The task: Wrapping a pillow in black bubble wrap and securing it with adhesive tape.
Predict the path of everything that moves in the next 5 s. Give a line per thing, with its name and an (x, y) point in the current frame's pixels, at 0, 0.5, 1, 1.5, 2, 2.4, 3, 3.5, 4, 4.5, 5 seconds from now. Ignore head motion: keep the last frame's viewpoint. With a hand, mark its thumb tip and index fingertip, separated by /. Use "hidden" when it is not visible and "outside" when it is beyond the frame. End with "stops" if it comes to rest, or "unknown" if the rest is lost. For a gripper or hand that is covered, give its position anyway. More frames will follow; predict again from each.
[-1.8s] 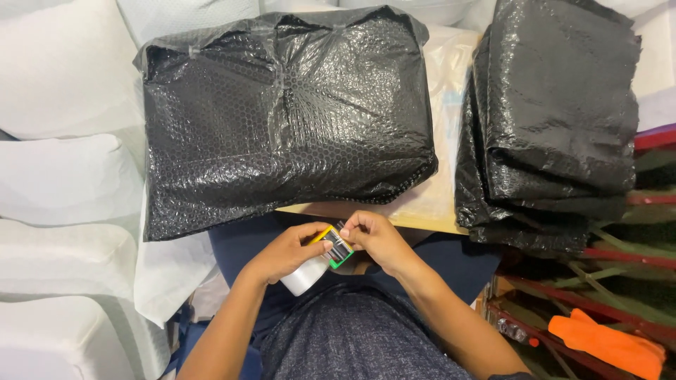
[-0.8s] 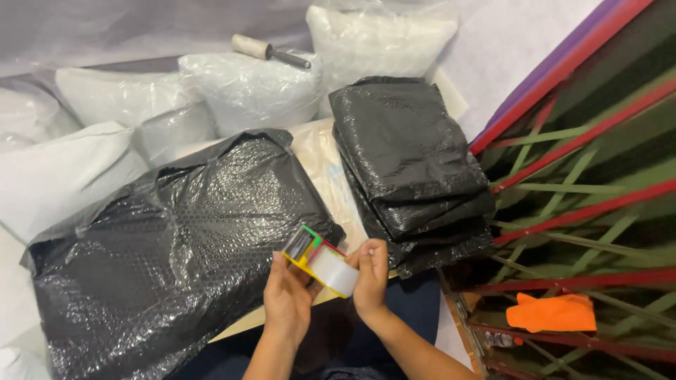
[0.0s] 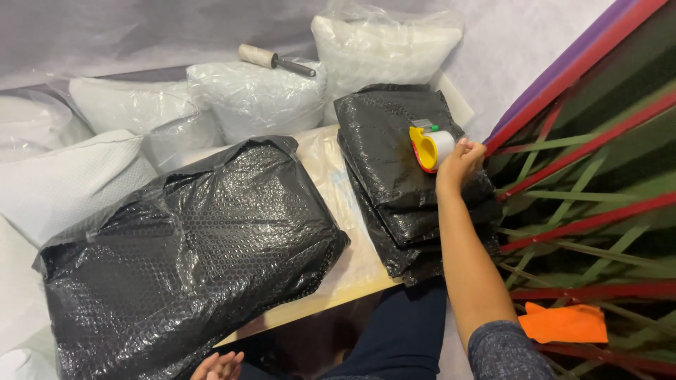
yellow and red tape dispenser: (431, 148) (391, 149) stops
pillow wrapped in black bubble wrap: (190, 259) (190, 259) (190, 259) (190, 259) (190, 259) (190, 259) (168, 260) (181, 236) (146, 258) (147, 254) (148, 252)
small strip of clear tape: hidden (281, 311) (242, 351) outside (251, 369) (264, 362) (261, 267) (265, 222) outside (89, 378) (126, 370)
left hand: (212, 372)/(216, 353) (282, 341)/(261, 304) (225, 349)/(229, 348) outside/(220, 331) (246, 369)/(248, 371) (251, 366)/(250, 367) outside outside outside outside outside
right hand: (465, 141)/(467, 144) (286, 315)/(290, 313) (267, 374)/(257, 343) outside (251, 360)/(252, 361) (273, 358)/(270, 351) (267, 282)/(267, 267) (267, 247)/(272, 231) outside (115, 370)/(90, 379) outside

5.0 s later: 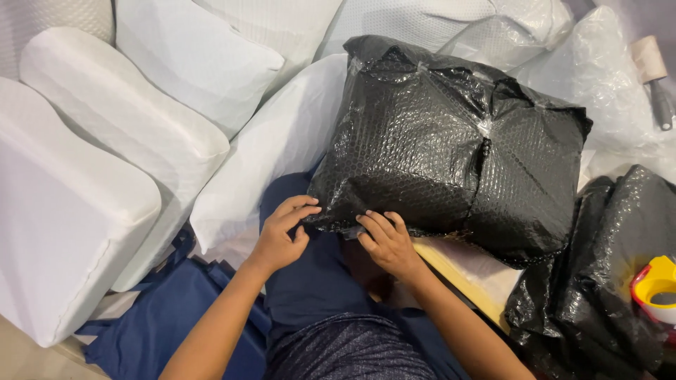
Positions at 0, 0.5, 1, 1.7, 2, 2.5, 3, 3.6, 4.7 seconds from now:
pillow wrapped in black bubble wrap: (456, 150) (459, 147) (458, 145) (453, 148) (446, 145) (437, 152) (431, 154) (418, 163) (427, 163)
small strip of clear tape: (362, 196) (373, 215) (386, 226) (407, 205) (397, 202) (308, 148) (308, 157) (309, 159) (322, 151)
left hand: (302, 224)/(321, 209) (313, 200)/(324, 197) (323, 186)/(325, 188) (326, 181)/(317, 176) (334, 182)/(318, 176) (335, 191)/(320, 184) (341, 198)/(325, 184) (324, 210)/(323, 192) (339, 210)/(335, 188)
right hand: (356, 232)/(358, 234) (371, 216)/(379, 211) (377, 231)/(393, 228) (389, 213)/(414, 210) (376, 223)/(405, 209) (329, 164)/(314, 143) (326, 180)/(316, 153) (328, 189)/(315, 157) (337, 166)/(330, 150)

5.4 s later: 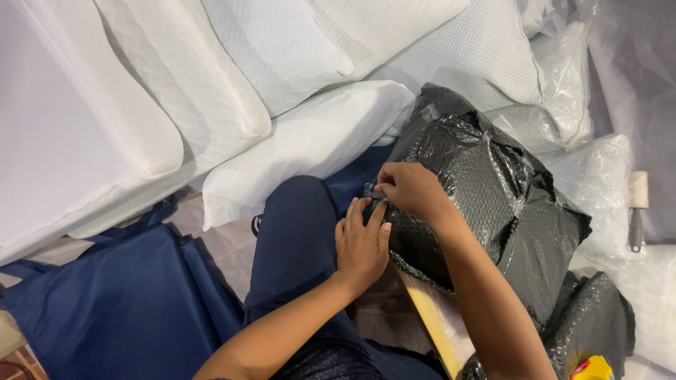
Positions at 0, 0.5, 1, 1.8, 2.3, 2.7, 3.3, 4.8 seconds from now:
pillow wrapped in black bubble wrap: (484, 211) (484, 207) (485, 207) (485, 208) (486, 208) (496, 219) (488, 238) (477, 240)
left hand: (386, 223)/(386, 201) (387, 223)/(385, 202) (388, 221)/(386, 201) (391, 223)/(387, 203) (391, 219)/(377, 193) (393, 215)/(388, 192) (374, 246)/(392, 203) (377, 250)/(376, 235)
right hand: (382, 187)/(383, 191) (383, 185)/(384, 190) (388, 187)/(389, 191) (388, 184)/(386, 181) (385, 252)/(388, 193) (393, 243)/(395, 187) (454, 301)/(477, 292) (475, 330)/(487, 330)

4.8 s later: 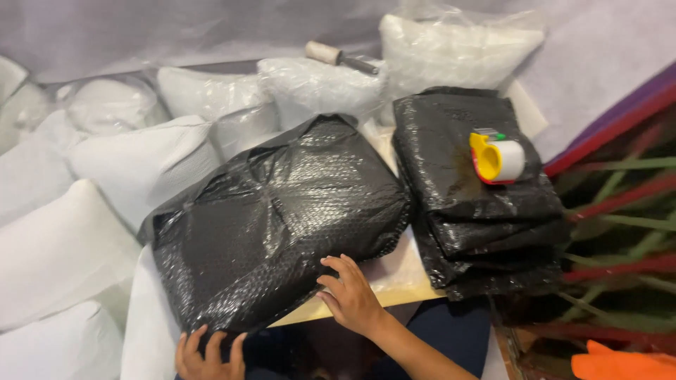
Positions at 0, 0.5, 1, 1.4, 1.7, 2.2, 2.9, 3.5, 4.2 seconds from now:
yellow and red tape dispenser: (495, 158) (505, 154) (491, 162) (373, 269) (305, 351) (307, 379) (299, 379) outside outside
pillow wrapped in black bubble wrap: (280, 222) (265, 231) stops
right hand: (319, 293)/(321, 282) (495, 168)/(543, 153) (489, 183)/(516, 169) (383, 305)/(408, 273) (353, 350)/(345, 326) (321, 342)/(318, 329) (320, 340)/(325, 339) (325, 328)/(328, 333) (318, 336)/(316, 339)

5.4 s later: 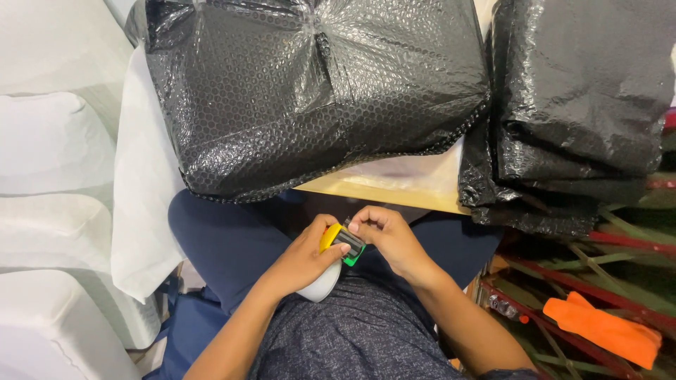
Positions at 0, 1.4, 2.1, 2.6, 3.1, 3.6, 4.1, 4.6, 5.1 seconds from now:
yellow and red tape dispenser: (326, 263) (364, 213) (605, 109) (646, 96) (620, 91) stops
small strip of clear tape: (350, 223) hidden hidden hidden (356, 226) (318, 229) (293, 258) (303, 236) (295, 225)
left hand: (344, 246)/(338, 228) (349, 190)/(354, 181) (301, 209)/(309, 193) (285, 227)/(282, 211) (349, 248)/(342, 209) (311, 226)/(314, 226) (291, 256)/(267, 198) (304, 242)/(300, 227) (286, 225)/(289, 221)
right hand: (345, 229)/(346, 230) (401, 228)/(394, 227) outside/(671, 127) outside (360, 230)/(365, 226) (351, 267)/(328, 214) (312, 240)/(303, 252) (309, 236)/(309, 234) (303, 225)/(304, 208)

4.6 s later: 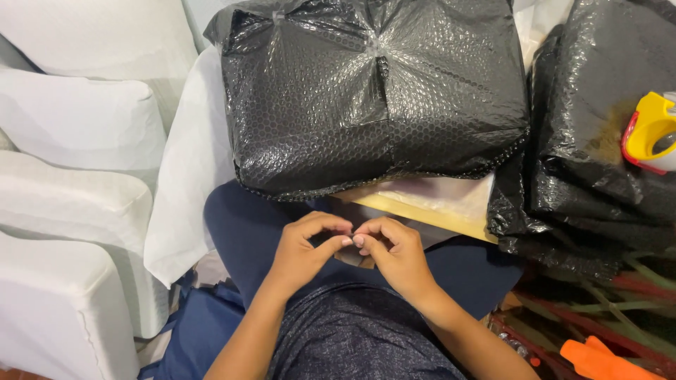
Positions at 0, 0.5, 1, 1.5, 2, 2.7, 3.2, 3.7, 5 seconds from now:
pillow wrapped in black bubble wrap: (375, 87) (375, 87) (375, 87) (375, 87) (356, 90) (357, 93) (352, 92) (353, 90) (357, 95)
small strip of clear tape: (352, 237) (342, 227) (338, 229) (292, 210) hidden hidden hidden hidden hidden
left hand: (353, 243)/(350, 229) (334, 225)/(336, 222) (337, 229)/(336, 230) (305, 216)/(297, 207) (305, 189)/(306, 183) (305, 183)/(296, 159) (304, 185)/(293, 156) (303, 182)/(292, 155) (274, 179)/(239, 149)
right hand: (357, 238)/(356, 236) (352, 227)/(351, 212) (340, 232)/(342, 228) (349, 217)/(348, 215) (346, 199)/(346, 194) (329, 198)/(328, 201) (312, 186)/(311, 191) (309, 180)/(312, 180) (469, 179)/(501, 167)

